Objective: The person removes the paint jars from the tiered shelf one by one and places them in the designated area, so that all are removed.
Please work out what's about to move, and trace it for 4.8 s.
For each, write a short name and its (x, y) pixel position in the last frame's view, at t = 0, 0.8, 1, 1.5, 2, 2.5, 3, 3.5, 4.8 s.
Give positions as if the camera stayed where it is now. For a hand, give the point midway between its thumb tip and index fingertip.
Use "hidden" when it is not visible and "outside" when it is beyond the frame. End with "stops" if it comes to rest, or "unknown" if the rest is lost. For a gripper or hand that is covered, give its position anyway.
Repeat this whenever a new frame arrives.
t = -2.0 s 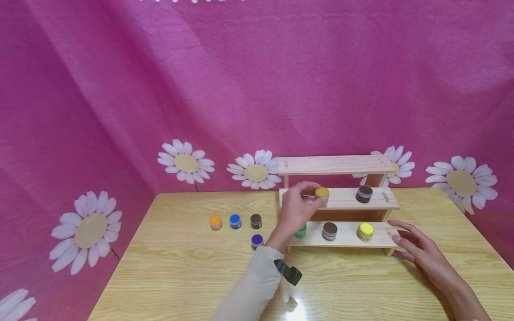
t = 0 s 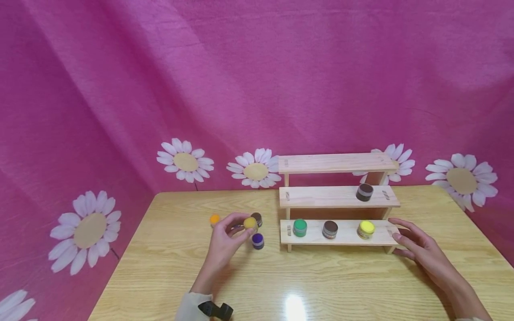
ochre paint jar: (251, 225) (239, 235) (238, 237) stops
left hand: (255, 220) (243, 230) (242, 232) (241, 234) (242, 231) (253, 223) (275, 217) (297, 211) (353, 190)

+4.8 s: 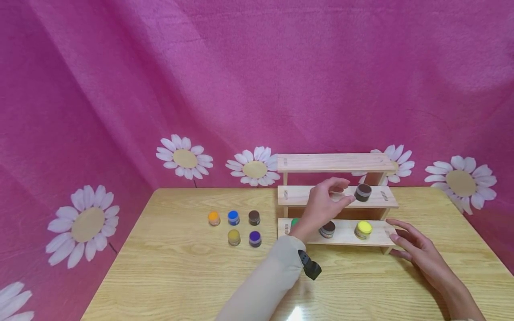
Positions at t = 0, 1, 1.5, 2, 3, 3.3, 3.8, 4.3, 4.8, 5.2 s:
dark brown paint jar: (363, 193) (363, 192) (360, 193) (348, 196) (309, 211) (296, 215) (281, 230) (251, 238) (226, 240) (216, 238)
left hand: (351, 190) (363, 188) (360, 189) (349, 193) (312, 208) (299, 211) (284, 226) (255, 235) (230, 236) (221, 234)

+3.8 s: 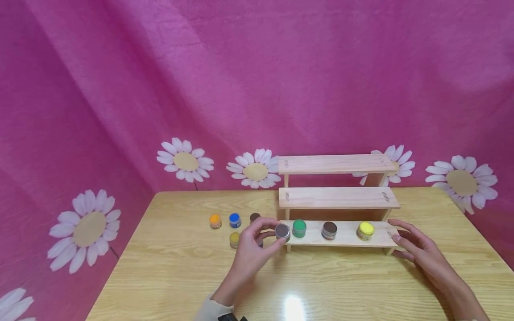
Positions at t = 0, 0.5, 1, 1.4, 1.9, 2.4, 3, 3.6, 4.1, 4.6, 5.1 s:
dark brown paint jar: (283, 232) (253, 241) (228, 242) (218, 241) (213, 242) stops
left hand: (286, 228) (257, 237) (232, 239) (222, 237) (218, 238) (217, 235) (221, 227) (252, 225) (276, 226) (291, 223) (300, 222)

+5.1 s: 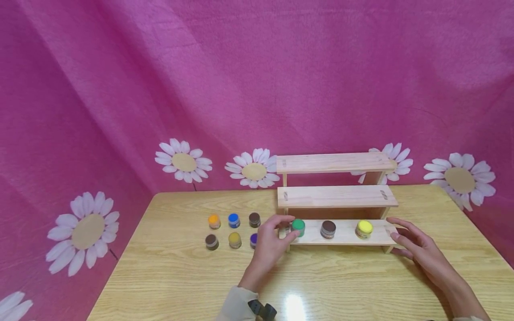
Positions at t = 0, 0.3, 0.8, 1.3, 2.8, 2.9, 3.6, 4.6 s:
green paint jar: (298, 227) (298, 227) (297, 227) (288, 233) (258, 264) stops
left hand: (299, 222) (300, 222) (300, 222) (291, 226) (260, 256) (260, 257) (259, 257) (274, 239)

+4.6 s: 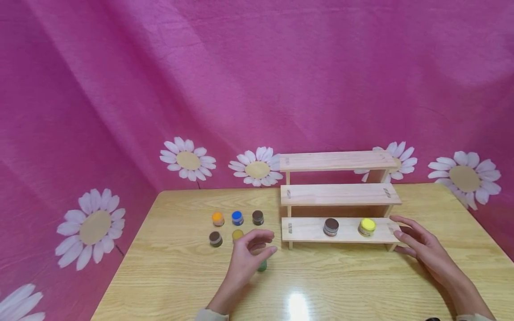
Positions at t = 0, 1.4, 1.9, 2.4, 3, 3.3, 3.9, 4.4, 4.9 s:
dark brown paint jar: (331, 226) (331, 226) (331, 226) (330, 226) (325, 230) (317, 231) (291, 236) (274, 240) (265, 242)
left hand: (277, 236) (326, 223) (332, 221) (332, 222) (327, 225) (319, 227) (294, 232) (278, 235) (269, 237)

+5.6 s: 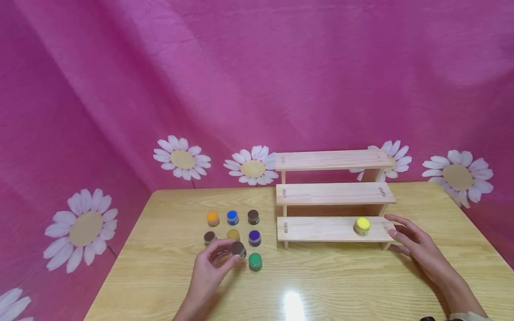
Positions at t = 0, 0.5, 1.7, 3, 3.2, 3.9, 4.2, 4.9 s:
dark brown paint jar: (239, 250) (231, 258) stops
left hand: (242, 245) (235, 253) (235, 250) (305, 235) (315, 234) (352, 224) (357, 221) (361, 223)

